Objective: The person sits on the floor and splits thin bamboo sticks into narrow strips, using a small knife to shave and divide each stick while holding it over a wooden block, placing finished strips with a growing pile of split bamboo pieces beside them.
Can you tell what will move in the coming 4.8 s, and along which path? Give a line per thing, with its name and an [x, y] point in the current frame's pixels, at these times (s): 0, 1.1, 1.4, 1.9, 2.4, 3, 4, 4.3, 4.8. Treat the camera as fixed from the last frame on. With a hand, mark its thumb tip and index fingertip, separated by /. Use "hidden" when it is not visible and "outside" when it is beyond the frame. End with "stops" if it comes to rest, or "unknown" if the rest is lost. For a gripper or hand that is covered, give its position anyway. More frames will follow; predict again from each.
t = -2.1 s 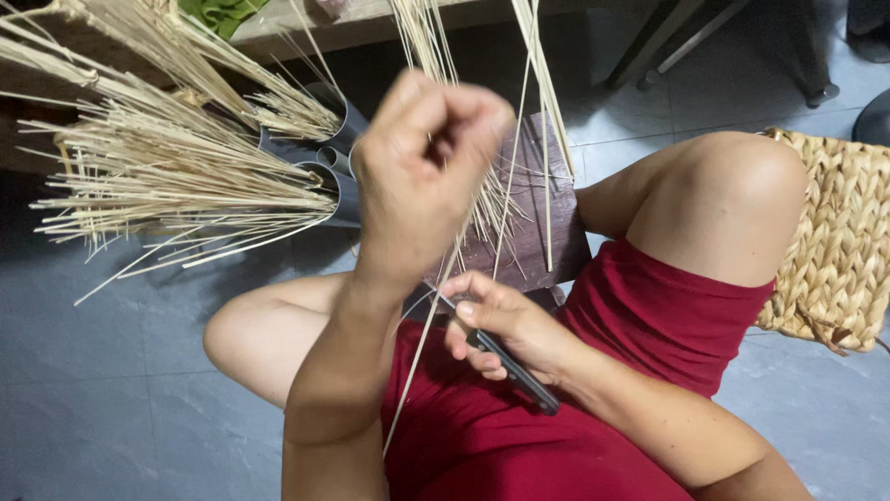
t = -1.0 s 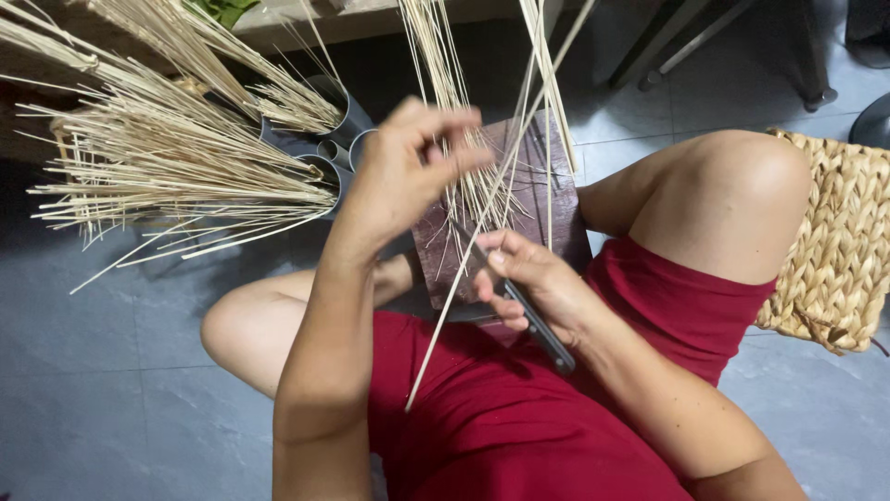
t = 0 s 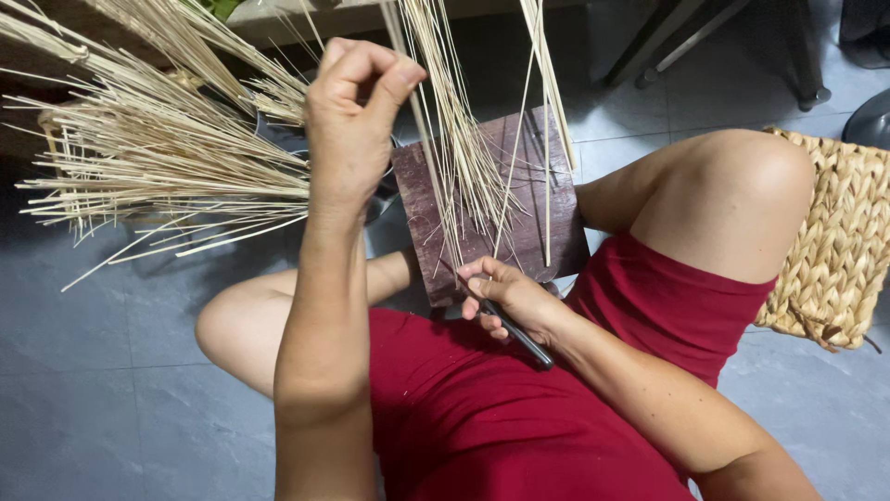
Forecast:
small black-handled knife: [508, 326] [517, 285] [519, 279] [526, 275] [523, 274] hidden hidden hidden [491, 253]
thin bamboo strip: [421, 132] [416, 87] hidden hidden hidden hidden hidden hidden hidden
thin bamboo strip: [519, 132] [519, 132] [519, 132] [536, 78] [546, 91] [459, 140] [128, 214] [188, 293] hidden
left hand: [415, 66]/[408, 77] [409, 32]/[392, 23] [490, 95]/[489, 89] [539, 139]/[517, 134] [528, 131]/[521, 131] [474, 139]/[473, 138] [149, 147]/[136, 139] [263, 144]/[266, 133] [442, 203]/[439, 186]
right hand: [473, 282]/[462, 277] [511, 240]/[504, 229] [519, 234]/[514, 220] [531, 224]/[528, 211] [530, 216]/[526, 204] [483, 242]/[480, 258] [494, 228]/[497, 236] [491, 233]/[486, 227] [492, 268]/[489, 196]

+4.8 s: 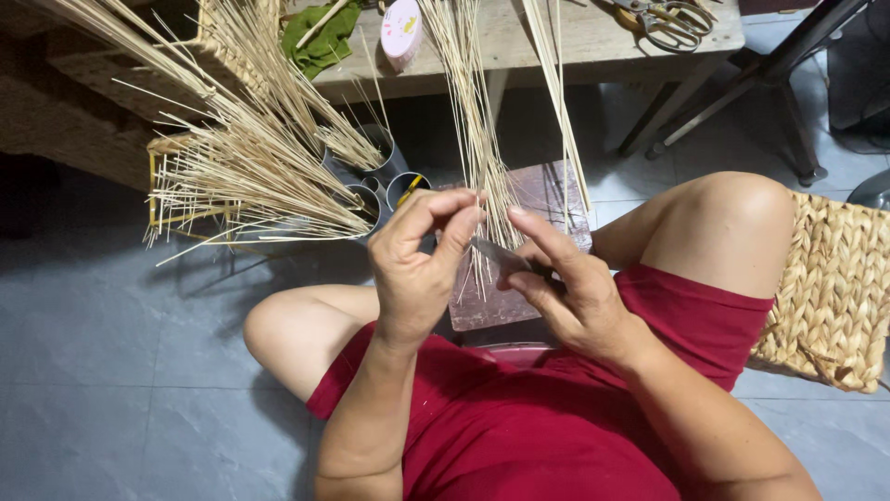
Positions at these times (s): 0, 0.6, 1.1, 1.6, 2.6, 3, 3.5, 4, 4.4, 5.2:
thin bamboo strip: [470, 206] [514, 220] [474, 200] [392, 148] [419, 138] [496, 183] hidden hidden hidden hidden
long bamboo stick: [563, 153] [563, 153] [563, 153] [563, 153] [563, 153] [563, 153] [563, 153] [560, 159] [554, 166] [530, 151]
left hand: [476, 211]/[475, 196] [499, 235]/[501, 227] [470, 209]/[475, 200] [354, 98]/[351, 91] [311, 104]/[243, 58] [473, 215]/[467, 197] [508, 258]/[514, 255] [387, 447]/[370, 419] outside/[443, 482] outside/[501, 459]
right hand: [514, 280]/[515, 211] [562, 233]/[545, 185] [679, 165]/[674, 142] [490, 273]/[488, 281] [500, 254]/[496, 261] [506, 234]/[503, 235] [511, 213]/[513, 196] [541, 216]/[565, 200] [541, 225]/[547, 223] [517, 220]/[517, 222]

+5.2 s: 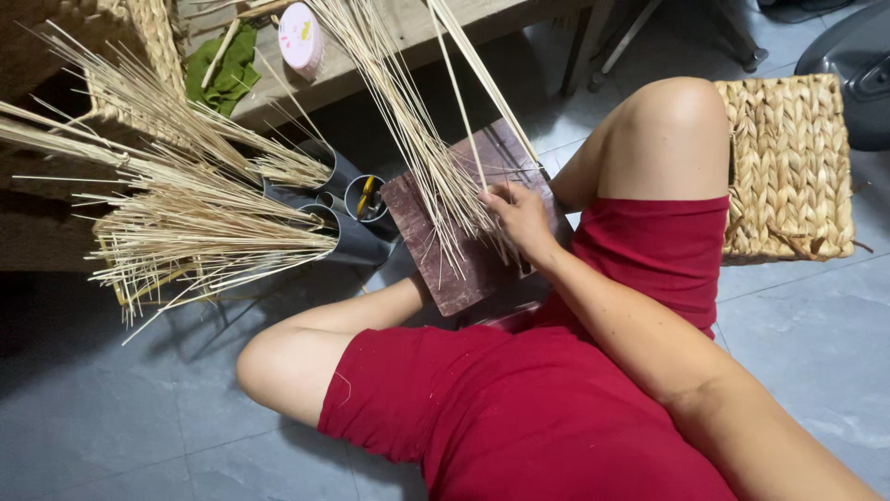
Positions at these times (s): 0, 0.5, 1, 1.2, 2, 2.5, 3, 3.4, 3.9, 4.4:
small black-handled knife: hidden [479, 241] [504, 251] [532, 217] [530, 269] [527, 284] [521, 284] stops
long bamboo stick: [466, 118] [451, 184] [429, 285] [400, 282] [429, 250] [455, 236] stops
left hand: [468, 472]/[454, 430] [452, 342]/[431, 294] [430, 292]/[434, 277] [413, 287]/[413, 273] [463, 247]/[465, 227] [467, 245]/[463, 229] [474, 249]/[467, 231] stops
right hand: [478, 189]/[479, 191] [471, 248]/[458, 239] [500, 254]/[490, 246] [512, 226]/[509, 209] [537, 253]/[488, 200] [527, 265]/[490, 222] [523, 269]/[493, 225] [518, 264]/[492, 226] stops

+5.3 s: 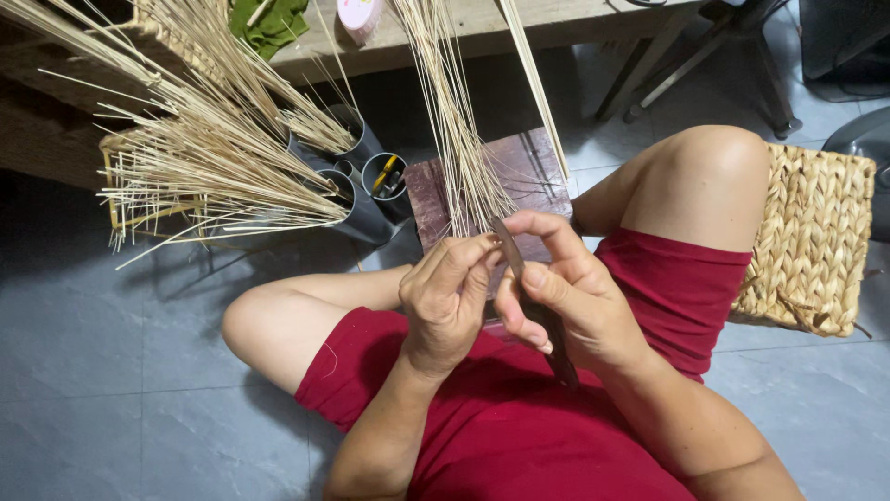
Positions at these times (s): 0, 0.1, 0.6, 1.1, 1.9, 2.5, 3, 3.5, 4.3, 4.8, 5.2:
small black-handled knife: [531, 296] [532, 298] [529, 303] [538, 289] [543, 276] [549, 268] [543, 270] [538, 280] [478, 290] [514, 273] [492, 310]
long bamboo stick: [496, 242] [494, 244] [489, 255] [497, 245] [502, 227] [515, 219] [533, 190] [516, 190] [449, 98] [515, 129] [445, 117]
left hand: [492, 250]/[492, 234] [488, 249]/[488, 234] [486, 259]/[485, 250] [496, 252]/[498, 246] [491, 245]/[496, 228] [490, 241]/[496, 235] [487, 238]/[491, 233] [487, 209]/[487, 183] [440, 72]/[448, 52] [479, 183]/[485, 188] [447, 113]/[459, 117]
right hand: [536, 268]/[511, 229] [531, 266]/[503, 236] [526, 282]/[500, 250] [541, 261]/[522, 229] [542, 236]/[528, 217] [550, 226]/[536, 209] [537, 230]/[523, 214] [508, 220]/[497, 210] [444, 255]/[435, 250] [479, 225]/[467, 214] [451, 280]/[444, 277]

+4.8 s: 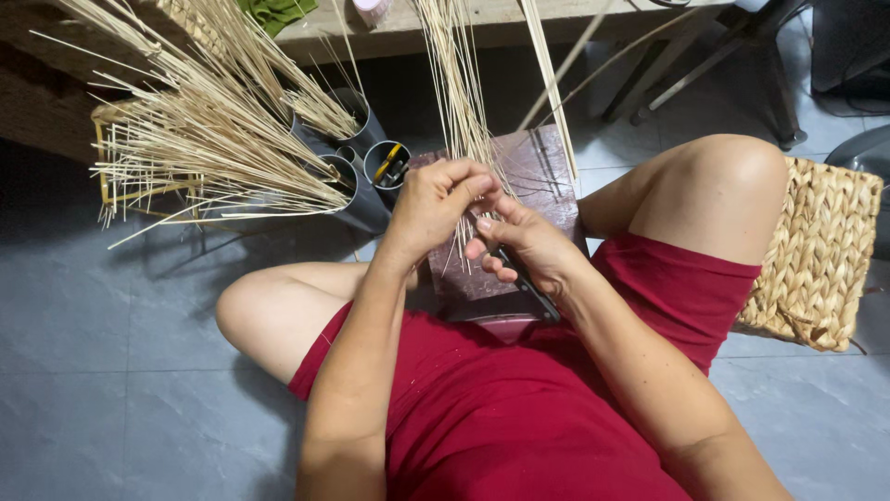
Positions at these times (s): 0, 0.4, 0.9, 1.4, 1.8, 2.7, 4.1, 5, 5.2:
small black-handled knife: [515, 271] [490, 307] [506, 299] [520, 298] [533, 290] [591, 254] [546, 326] [540, 332] [542, 331]
long bamboo stick: [526, 125] [456, 109] [415, 106] [441, 103] [423, 119] [489, 267] [398, 320] stops
left hand: [486, 179]/[491, 184] [458, 105]/[470, 110] [411, 71]/[423, 71] [441, 78]/[443, 74] [415, 93]/[418, 79] [475, 284]/[480, 248] [497, 270]/[501, 251] [507, 276]/[503, 261] [508, 278]/[503, 261]
right hand: [483, 222]/[471, 209] [450, 275]/[443, 271] [474, 259]/[464, 256] [497, 246]/[489, 243] [489, 251]/[484, 254] [538, 262]/[537, 258] [561, 295]/[529, 250] [553, 301]/[525, 256] [552, 301]/[527, 258]

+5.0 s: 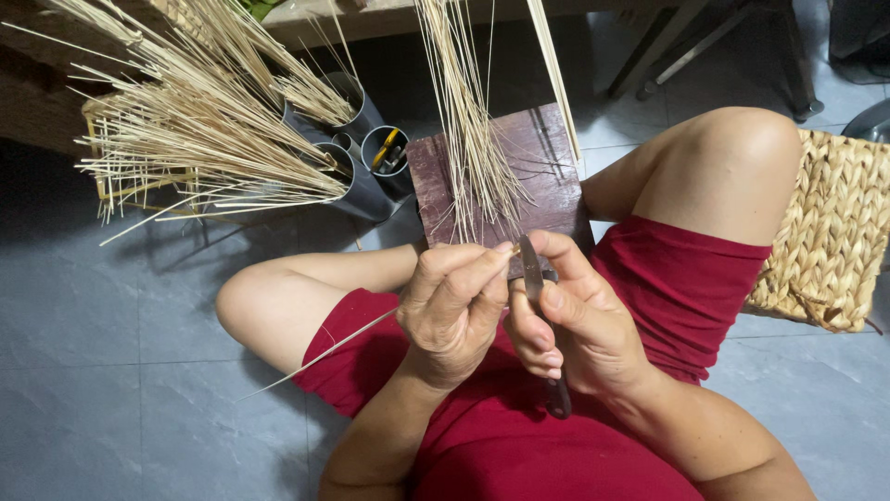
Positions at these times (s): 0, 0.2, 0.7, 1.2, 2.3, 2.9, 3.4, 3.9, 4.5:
small black-handled knife: [542, 320] [545, 320] [543, 320] [549, 314] [537, 303] [529, 293] [551, 327] hidden hidden
long bamboo stick: [398, 309] [398, 309] [398, 311] [393, 326] [393, 309] [438, 263] [536, 251] [633, 238] [618, 143]
left hand: [508, 264]/[503, 249] [508, 266]/[503, 249] [511, 269]/[507, 254] [508, 268]/[505, 253] [498, 252]/[497, 240] [488, 241]/[483, 221] [547, 258]/[561, 239] [598, 252]/[599, 184] [604, 167]/[630, 129]
right hand: [555, 289]/[526, 242] [554, 289]/[528, 244] [554, 286]/[525, 245] [558, 279]/[527, 255] [532, 260]/[513, 235] [525, 250]/[510, 231] [528, 245]/[518, 235] [508, 229]/[503, 231] [454, 242]/[453, 245]

